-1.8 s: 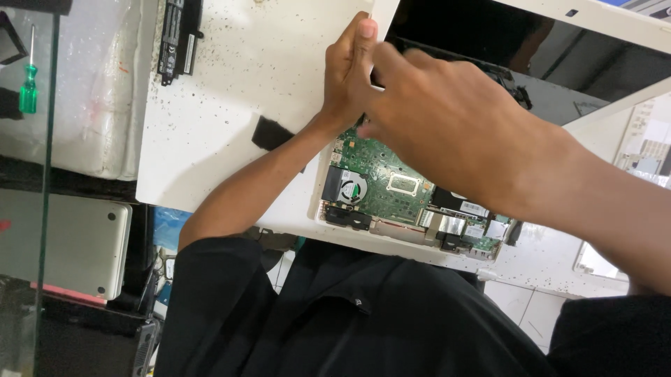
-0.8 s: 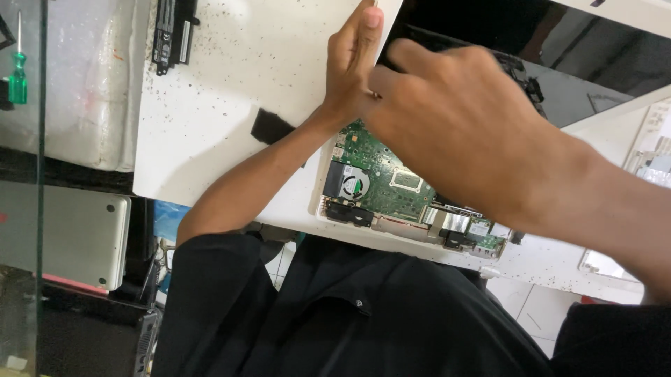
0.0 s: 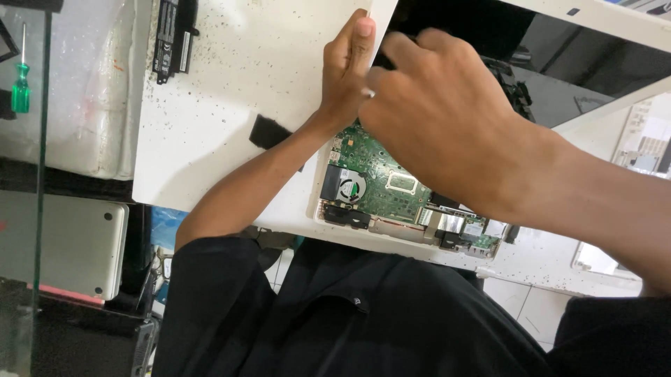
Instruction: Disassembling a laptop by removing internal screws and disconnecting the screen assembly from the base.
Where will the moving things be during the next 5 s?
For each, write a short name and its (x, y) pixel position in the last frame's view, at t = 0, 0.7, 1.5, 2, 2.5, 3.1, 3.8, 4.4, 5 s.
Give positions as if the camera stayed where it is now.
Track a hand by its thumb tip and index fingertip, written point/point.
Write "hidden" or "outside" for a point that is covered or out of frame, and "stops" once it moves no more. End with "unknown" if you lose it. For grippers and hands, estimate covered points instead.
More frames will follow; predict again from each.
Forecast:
white laptop screen assembly: (516, 59) (517, 58) (514, 59) (514, 60) (512, 56) (494, 60) (478, 61) (468, 61) (475, 61)
yellow and black screwdriver: (370, 93) hidden hidden (370, 93) (476, 140) (658, 161) (641, 156) (628, 153) (624, 153)
left hand: (367, 23)/(367, 56) (366, 23)/(365, 57) (366, 24)/(366, 57) (363, 23)/(361, 56) (369, 30)/(376, 54) (393, 13)/(383, 45) outside (406, 5)/outside outside
right hand: (410, 106)/(416, 138) (428, 104)/(386, 84) (439, 109)/(406, 106) (424, 113)/(364, 77) (482, 149)/(487, 138) (662, 194)/(664, 189) (640, 183)/(630, 171) (629, 182)/(617, 167) (625, 181)/(615, 170)

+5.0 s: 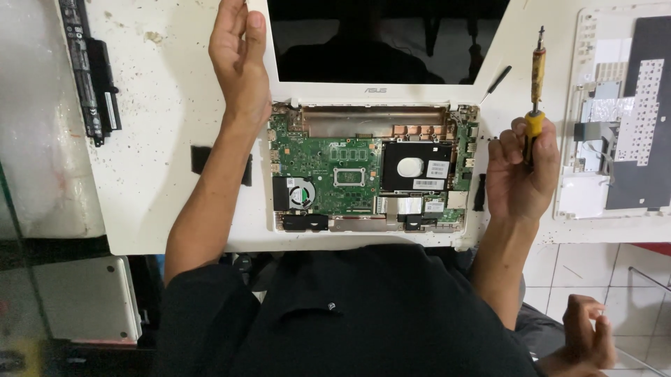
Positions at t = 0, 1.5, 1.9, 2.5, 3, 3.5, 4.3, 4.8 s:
white laptop screen assembly: (381, 44) (374, 24) (379, 36) stops
yellow and black screwdriver: (535, 107) (567, 109) (585, 121) (561, 179) (559, 201) (572, 206) (636, 152) (637, 144)
left hand: (259, 12)/outside outside (280, 7)/outside (279, 17)/outside (459, 98)/(457, 72) (507, 168)/(500, 167) (511, 141)/(506, 136) (494, 109)/(494, 74)
right hand: (541, 137)/(533, 127) (541, 150)/(549, 133) (557, 155)/(561, 136) (544, 194)/(556, 186) (537, 213)/(548, 202) (548, 221)/(561, 214) (566, 174)/(580, 174) (575, 187)/(577, 190)

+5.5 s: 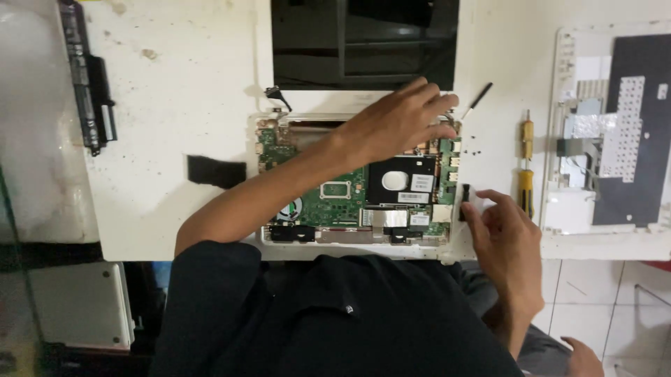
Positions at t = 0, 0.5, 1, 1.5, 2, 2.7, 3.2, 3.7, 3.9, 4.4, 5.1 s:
small black brush: (464, 201) (464, 201) (464, 201) (464, 201) (464, 201) (464, 201) (464, 201) (464, 201) (470, 196) (484, 138) (457, 119)
left hand: (450, 139)/(450, 108) (293, 136)/(280, 102) (285, 127)/(283, 103) (266, 116)/(282, 102) (259, 113)/(282, 109) (257, 92)/(285, 109) (283, 103)/(285, 99) (361, 99)/(360, 95) (401, 111)/(398, 106) (429, 101)/(430, 97) (457, 99)/(439, 102)
right hand: (465, 207)/(475, 196) (449, 138)/(456, 116) (432, 123)/(435, 105) (454, 116)/(432, 100) (440, 106)/(435, 111) (443, 98)/(438, 108) (475, 113)/(478, 99) (464, 217)/(483, 203) (470, 211)/(479, 206) (491, 147)/(494, 137) (467, 122)/(469, 116)

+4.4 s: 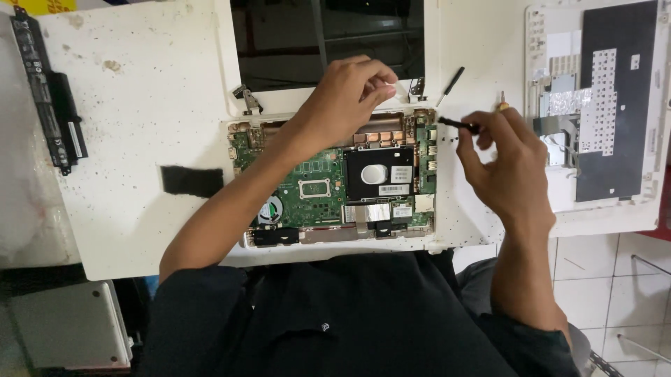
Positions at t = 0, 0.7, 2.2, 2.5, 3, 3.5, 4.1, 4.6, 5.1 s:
small black brush: (459, 125) (430, 107) (427, 98) (425, 102) (446, 90) (440, 87) (429, 110) (415, 112) (422, 112)
left hand: (395, 92)/(396, 88) (425, 88)/(407, 93) (427, 69)/(422, 72) (428, 74)/(419, 82) (427, 74)/(418, 80) (424, 80)/(420, 75) (397, 89)/(411, 82) (394, 78)/(407, 80) (403, 77)/(407, 73)
right hand: (461, 134)/(463, 124) (436, 110)/(436, 105) (431, 96)/(429, 94) (430, 101)/(433, 104) (442, 94)/(448, 93) (440, 87)/(438, 77) (413, 108)/(418, 107) (400, 108)/(405, 111) (407, 105)/(409, 110)

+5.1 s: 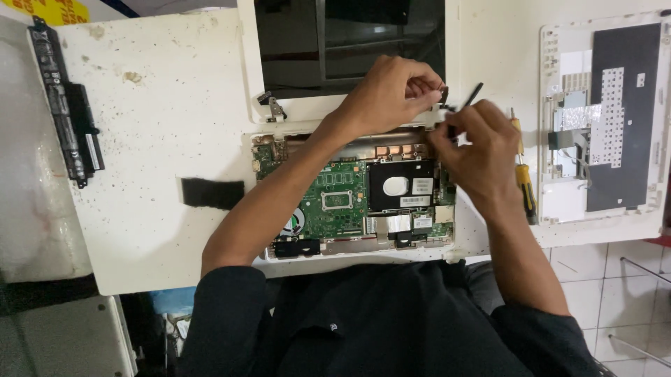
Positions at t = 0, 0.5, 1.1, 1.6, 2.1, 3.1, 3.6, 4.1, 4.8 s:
small black brush: (451, 128) hidden hidden (474, 103) (467, 109) (456, 121) (493, 98) (476, 83) (483, 75)
left hand: (440, 96)/(443, 92) (441, 93)/(442, 97) (441, 83)/(438, 95) (442, 85)/(439, 97) (443, 87)/(438, 102) (446, 89)/(442, 100) (443, 114)/(449, 95) stops
right hand: (443, 123)/(445, 127) (451, 113)/(449, 100) (441, 117)/(438, 108) (462, 100)/(461, 93) (447, 114)/(448, 106) (443, 123)/(456, 115) (490, 96)/(494, 101) (481, 72)/(473, 76) (495, 57)/(487, 67)

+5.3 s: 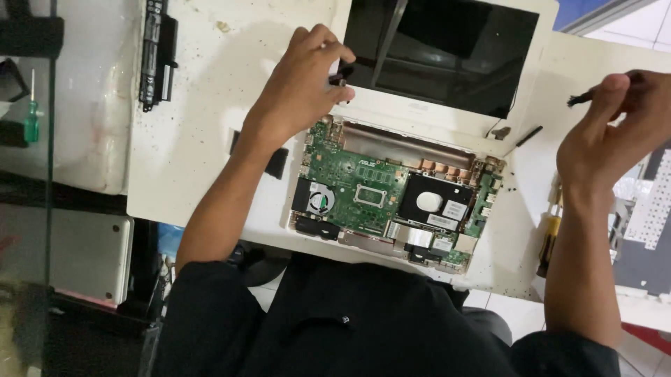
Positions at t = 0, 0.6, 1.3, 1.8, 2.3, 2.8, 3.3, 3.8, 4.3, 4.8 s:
small black brush: (587, 96) (373, 86) (351, 68) (348, 73) (322, 113) (350, 103) (359, 91) (355, 102) (340, 96) hidden
left hand: (359, 97)/(359, 62) (332, 107)/(336, 84) (335, 111)/(328, 92) (331, 117)/(331, 99) (322, 95)/(330, 93) (316, 98)/(328, 87) (334, 97)/(334, 95) (326, 98)/(332, 99) (341, 88)/(334, 87) (335, 84)/(331, 85)
right hand: (619, 79)/(611, 86) (376, 62)/(377, 75) (355, 44)/(354, 60) (359, 54)/(356, 63) (327, 130)/(326, 119) (344, 105)/(341, 103) (361, 87)/(356, 87) (355, 97)/(353, 96) (333, 98)/(332, 94) (318, 107)/(318, 97)

